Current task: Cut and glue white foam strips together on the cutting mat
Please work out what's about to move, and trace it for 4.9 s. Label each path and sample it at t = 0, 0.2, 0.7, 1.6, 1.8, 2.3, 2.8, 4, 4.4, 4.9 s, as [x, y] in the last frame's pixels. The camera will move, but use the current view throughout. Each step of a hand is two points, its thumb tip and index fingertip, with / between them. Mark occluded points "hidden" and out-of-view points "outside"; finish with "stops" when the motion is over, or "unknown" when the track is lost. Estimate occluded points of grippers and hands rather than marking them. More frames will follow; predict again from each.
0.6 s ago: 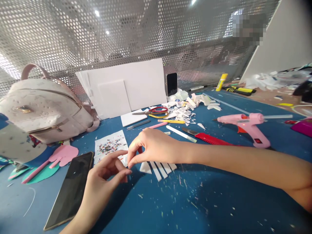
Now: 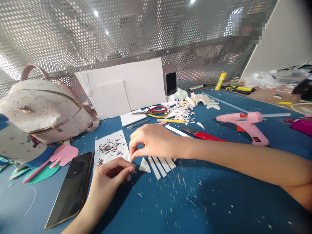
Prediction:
left hand: [134, 166]/[133, 171] [132, 167]/[132, 171] [129, 165]/[128, 171] [129, 167]/[129, 173] [132, 173]/[132, 178] [128, 165]/[128, 170] [126, 163]/[127, 169] [130, 165]/[130, 170] [133, 167]/[132, 172] [140, 177]/[142, 180]
right hand: [131, 157]/[134, 158] [137, 151]/[138, 153] [131, 161]/[134, 163] [138, 161]/[139, 165] [138, 156]/[140, 161] [134, 163]/[132, 169] [134, 173]/[135, 173] [142, 155]/[141, 161] [140, 157]/[140, 162] [138, 157]/[140, 159]

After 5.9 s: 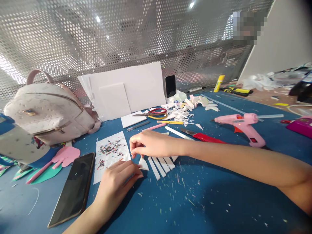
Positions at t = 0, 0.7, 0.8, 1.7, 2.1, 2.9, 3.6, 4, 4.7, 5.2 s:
left hand: [139, 173]/[138, 177] [139, 172]/[139, 176] [139, 172]/[139, 177] [138, 153]/[135, 153] [138, 154]/[134, 161] [134, 156]/[128, 163] [137, 160]/[135, 162] [140, 160]/[138, 162] [136, 161]/[137, 164] [136, 160]/[137, 163]
right hand: [134, 153]/[137, 156] [136, 140]/[137, 142] [137, 141]/[138, 142] [135, 147]/[137, 150] [137, 147]/[139, 149] [137, 159]/[138, 161] [141, 154]/[140, 157] [141, 155]/[139, 158] [143, 156]/[142, 161] [143, 158]/[143, 162]

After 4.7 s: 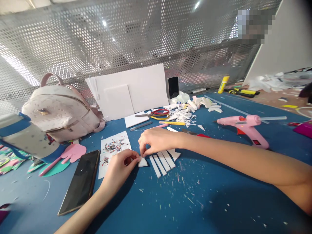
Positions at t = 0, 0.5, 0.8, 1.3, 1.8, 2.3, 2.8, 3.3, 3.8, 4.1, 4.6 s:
left hand: [138, 159]/[139, 162] [138, 158]/[139, 161] [134, 156]/[137, 159] [130, 153]/[132, 157] [132, 152]/[133, 156] [132, 147]/[131, 151] [134, 153]/[132, 155] [133, 155]/[135, 156] [136, 152]/[133, 152] [136, 150]/[131, 145] [135, 150]/[129, 144]
right hand: [145, 155]/[144, 159] [145, 156]/[144, 160] [145, 157]/[145, 161] [144, 156]/[144, 161] [144, 158]/[143, 163] [144, 158]/[143, 162] [144, 157]/[143, 161] [139, 153]/[140, 156] [135, 148]/[137, 150] stops

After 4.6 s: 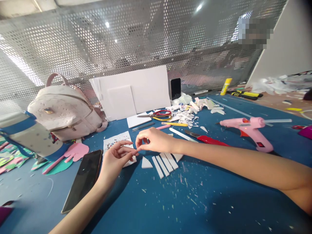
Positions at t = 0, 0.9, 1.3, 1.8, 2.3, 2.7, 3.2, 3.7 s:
left hand: [138, 150]/[132, 144] [137, 149]/[135, 144] [135, 150]/[135, 142] [130, 147]/[132, 140] [123, 146]/[128, 142] [120, 147]/[126, 142] [117, 146]/[124, 143] [121, 144]/[124, 144]
right hand: [138, 150]/[140, 151] [137, 148]/[138, 151] [136, 149]/[137, 150] [141, 145]/[141, 147] [140, 149]/[142, 147] [136, 150]/[136, 146] stops

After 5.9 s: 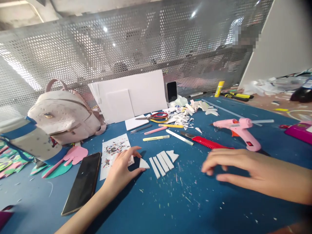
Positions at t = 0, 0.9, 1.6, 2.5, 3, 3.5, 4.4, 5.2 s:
white foam triangle: [144, 164] [145, 172] [147, 167] stops
left hand: [141, 167]/[141, 150] [143, 175]/[144, 156] [143, 169]/[147, 155] [158, 182]/[146, 145] [154, 173]/[150, 144] [147, 173]/[148, 173] [147, 176]/[148, 171] [144, 177]/[148, 173]
right hand: [217, 176]/[210, 175] [169, 157]/[167, 159] [176, 150]/[178, 154] [177, 149]/[179, 153] [178, 156]/[178, 156] [183, 170]/[180, 174] [172, 163]/[172, 157] [162, 155]/[165, 157]

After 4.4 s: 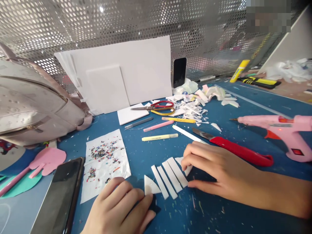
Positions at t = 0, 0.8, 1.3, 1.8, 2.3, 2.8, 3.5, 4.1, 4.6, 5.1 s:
white foam triangle: [151, 186] [151, 186] [151, 186] [151, 186] [148, 190] [152, 190] [146, 188] [143, 187] stops
left hand: [150, 206]/[151, 195] [146, 211]/[152, 202] [145, 211]/[153, 204] [152, 196]/[149, 174] [147, 193]/[146, 163] [160, 195]/[149, 154] [141, 189]/[140, 158] [151, 195]/[145, 157] [147, 194]/[142, 159] [145, 193]/[141, 160]
right hand: [187, 181]/[186, 171] [171, 168]/[175, 171] [174, 167]/[173, 170] [186, 162]/[186, 168] [193, 158]/[193, 164] [192, 157]/[194, 163] [188, 159]/[192, 162] [191, 167]/[188, 166] [186, 202]/[161, 161] [169, 204]/[146, 170]

